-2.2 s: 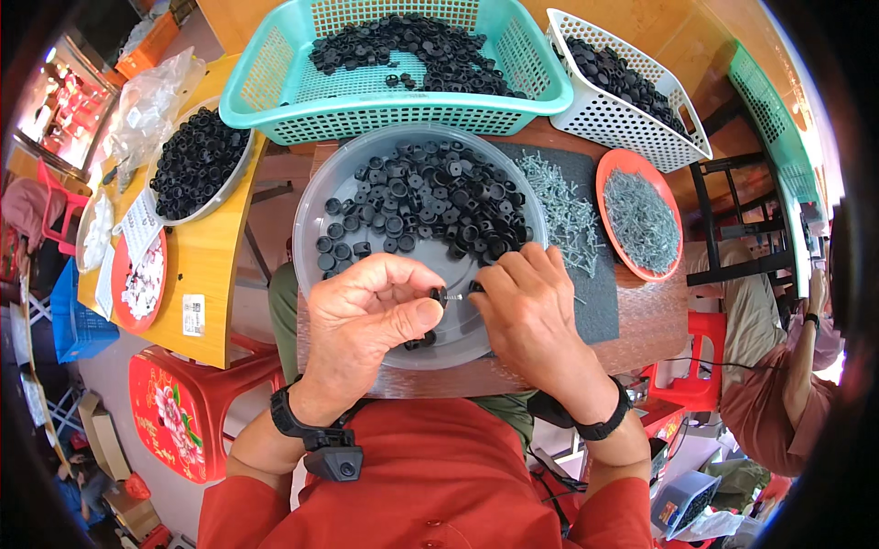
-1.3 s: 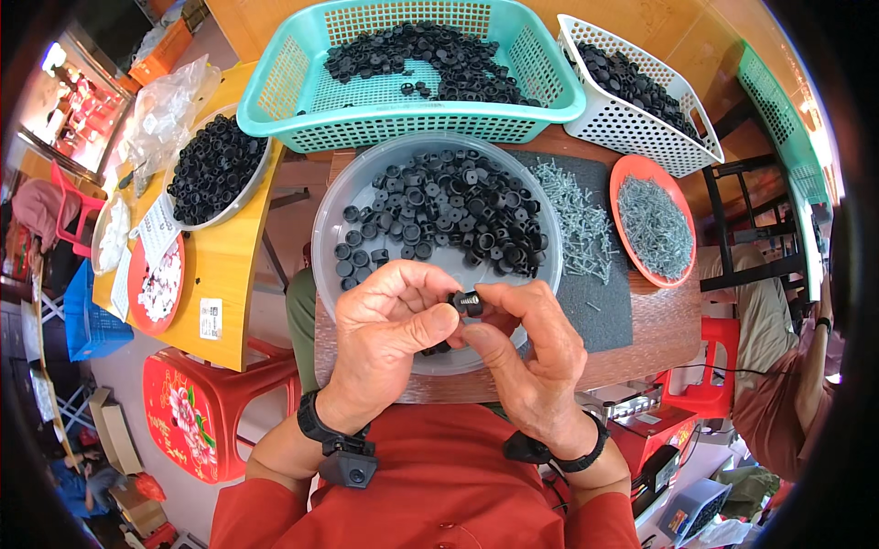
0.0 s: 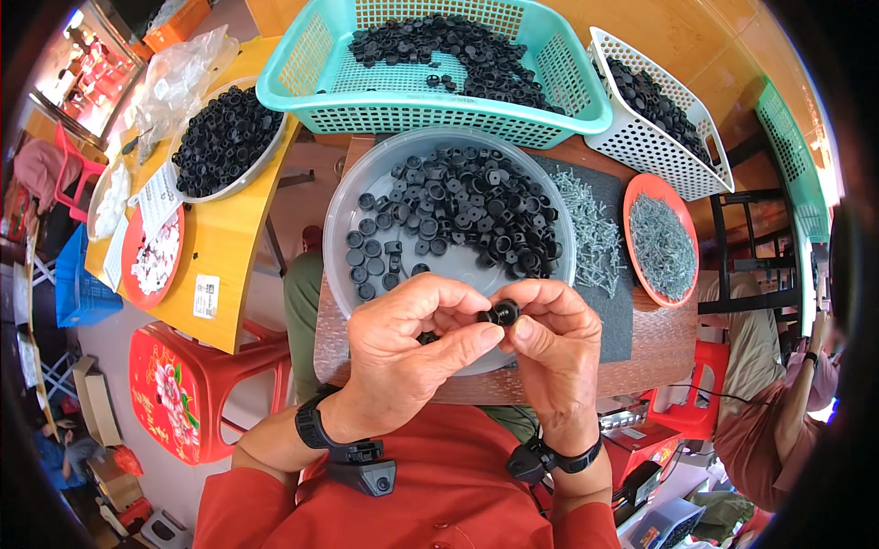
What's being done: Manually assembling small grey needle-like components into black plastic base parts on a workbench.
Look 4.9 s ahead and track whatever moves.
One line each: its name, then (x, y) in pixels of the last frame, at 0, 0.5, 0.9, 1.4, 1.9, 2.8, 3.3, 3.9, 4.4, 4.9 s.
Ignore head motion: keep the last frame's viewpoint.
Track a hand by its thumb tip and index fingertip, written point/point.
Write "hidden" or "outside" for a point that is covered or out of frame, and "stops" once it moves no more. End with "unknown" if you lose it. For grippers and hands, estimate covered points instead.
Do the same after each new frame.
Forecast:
right hand: (514, 326)/(515, 290) (509, 328)/(511, 289) (503, 328)/(513, 292) (497, 331)/(508, 300) (502, 322)/(506, 299) (500, 316)/(502, 301) (497, 319)/(503, 302) (497, 320)/(501, 307) (501, 323)/(508, 310) (510, 321)/(506, 307)

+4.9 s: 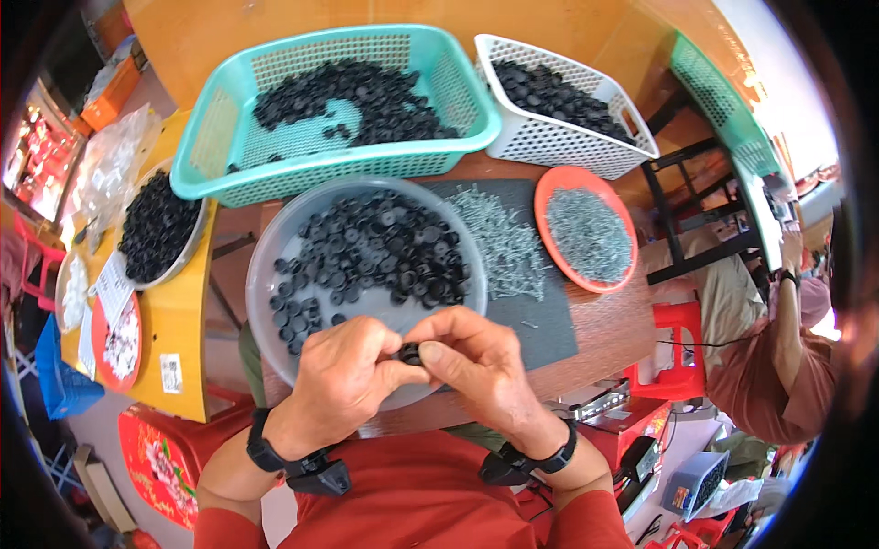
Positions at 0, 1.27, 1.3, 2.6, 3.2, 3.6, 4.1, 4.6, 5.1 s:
black plastic base part: hidden hidden hidden hidden hidden hidden (427, 357) (409, 365) (402, 365)
left hand: (426, 377)/(392, 358) (385, 323)/(394, 300) (386, 321)/(395, 298) (437, 324)/(450, 314) (454, 321)/(453, 320) (444, 330)/(443, 322) (424, 371)/(424, 343) (405, 379)/(414, 346) (400, 374)/(401, 345)
right hand: (426, 352)/(420, 339) (545, 294)/(542, 285) (544, 301)/(541, 291) (543, 333)/(543, 326) (534, 332)/(539, 326) (508, 339)/(514, 332) (470, 360)/(483, 350) (438, 372)/(446, 365) (436, 373)/(431, 366)

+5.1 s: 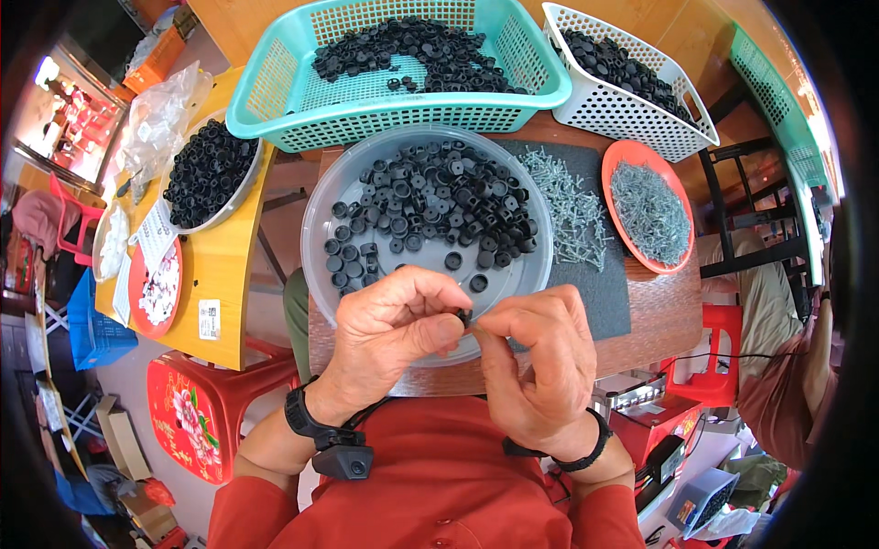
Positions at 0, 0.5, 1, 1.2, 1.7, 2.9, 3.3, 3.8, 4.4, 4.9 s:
black plastic base part: (461, 317) (457, 336) (409, 285) (409, 284) (423, 286) (444, 301) stops
small grey pin: (470, 325) (447, 305) (425, 286) (423, 284) (436, 287) (454, 300) (455, 299) hidden hidden hidden
black plastic round cap: (453, 261) (453, 261) (451, 262) (447, 261) (445, 286) (455, 295) (452, 295) stops
left hand: (460, 326)/(461, 297) (455, 347)/(458, 321) (408, 296)/(408, 273) (408, 295)/(407, 272) (420, 301)/(420, 270) (448, 321)/(438, 291) (449, 322)/(439, 294) (450, 319)/(438, 296) (453, 320)/(440, 297) (454, 323)/(443, 282)
right hand: (495, 330)/(494, 319) (478, 341)/(487, 334) (469, 279)/(471, 269) (465, 278)/(469, 268) (454, 307)/(456, 276) (472, 316)/(475, 276) (469, 316)/(473, 274) (465, 316)/(470, 275) (471, 307)/(467, 275) (467, 306)/(468, 278)

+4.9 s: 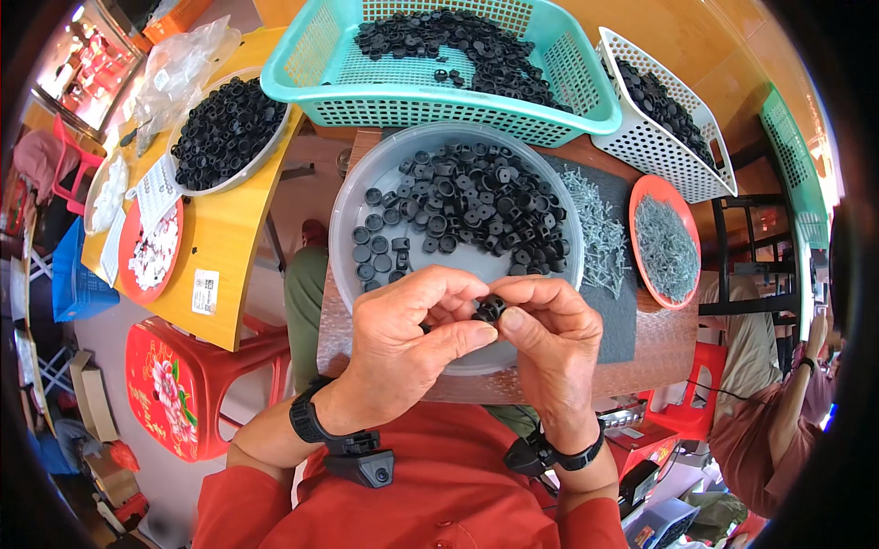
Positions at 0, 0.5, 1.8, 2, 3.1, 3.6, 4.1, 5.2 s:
left hand: (486, 333)/(482, 290) (487, 329)/(480, 294) (503, 340)/(472, 313) (507, 345)/(471, 315) (463, 299)/(466, 275) (497, 305)/(515, 279) (520, 294)/(532, 273) (501, 310)/(521, 297)
right hand: (502, 318)/(508, 290) (500, 320)/(506, 296) (494, 325)/(499, 307) (495, 330)/(499, 310) (730, 138)/(739, 132) (637, 267)/(638, 253) (618, 291)/(619, 281) (601, 302)/(607, 288)

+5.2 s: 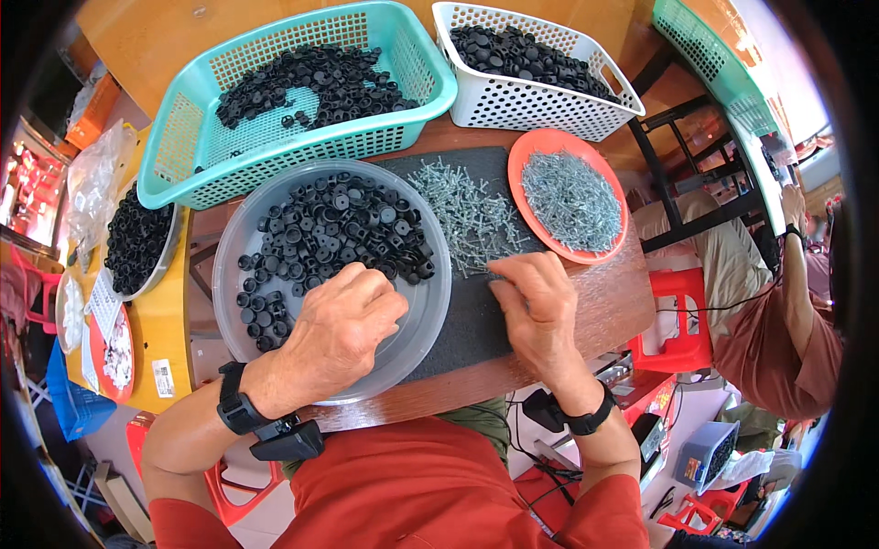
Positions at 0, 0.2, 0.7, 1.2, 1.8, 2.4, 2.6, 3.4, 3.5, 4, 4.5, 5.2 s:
black plastic base part: hidden hidden (395, 312) (379, 344) (372, 349) (365, 354) (360, 349) (315, 335) (316, 338) (324, 337) (321, 335) (326, 346)
left hand: (385, 329)/(394, 312) (391, 323)/(395, 309) (394, 321)/(394, 304) (382, 359)/(382, 301) (379, 358)/(382, 329) (370, 363)/(362, 338) (365, 358)/(356, 334) (317, 347)/(305, 320) (316, 351)/(307, 323) (327, 348)/(319, 322) (323, 349)/(314, 322) (332, 363)/(317, 331)
right hand: (503, 285)/(500, 270) (481, 284)/(479, 272) (475, 276)/(482, 274) (430, 342)/(430, 327) (404, 357)/(400, 343) (386, 352)/(390, 337) (379, 349)/(384, 336) (375, 355)/(377, 343) (370, 330)/(370, 317) (366, 320)/(354, 301) (360, 344)/(354, 314) (370, 341)/(361, 310)

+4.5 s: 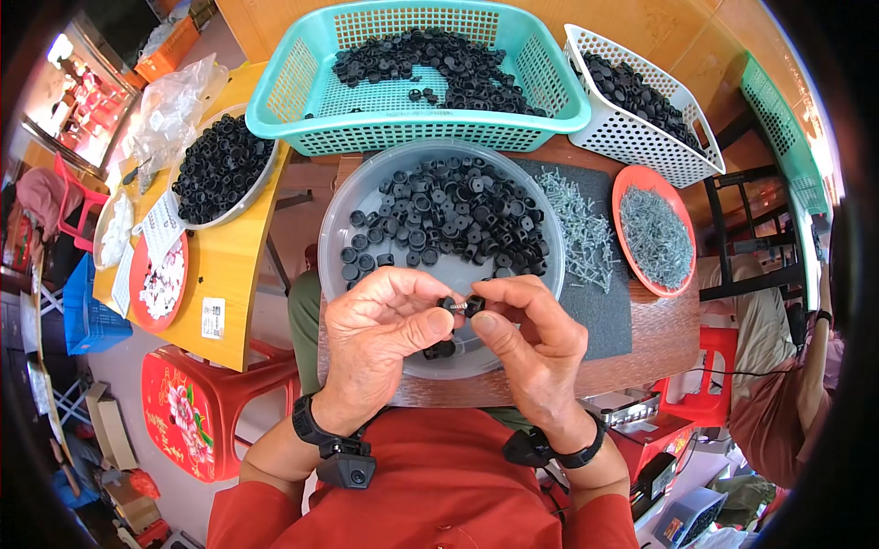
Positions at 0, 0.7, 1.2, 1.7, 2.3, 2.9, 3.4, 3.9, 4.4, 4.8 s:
black plastic base part: (448, 305) (454, 316) (458, 318) (448, 322) (458, 307) (469, 314) (459, 313) stops
small grey pin: (459, 307) (467, 319) (471, 321) (461, 325) (472, 310) (481, 312) (471, 310) hidden hidden hidden
left hand: (448, 318)/(442, 290) (457, 333)/(446, 300) (464, 335)/(455, 305) (456, 334)/(451, 308) (462, 324)/(453, 291) (481, 334)/(463, 307) (472, 326)/(455, 306) stops
right hand: (476, 321)/(480, 292) (479, 322)/(485, 290) (479, 325)/(490, 279) (474, 325)/(486, 282) (492, 322)/(499, 287) (497, 319)/(500, 283) (487, 319)/(491, 285) stops

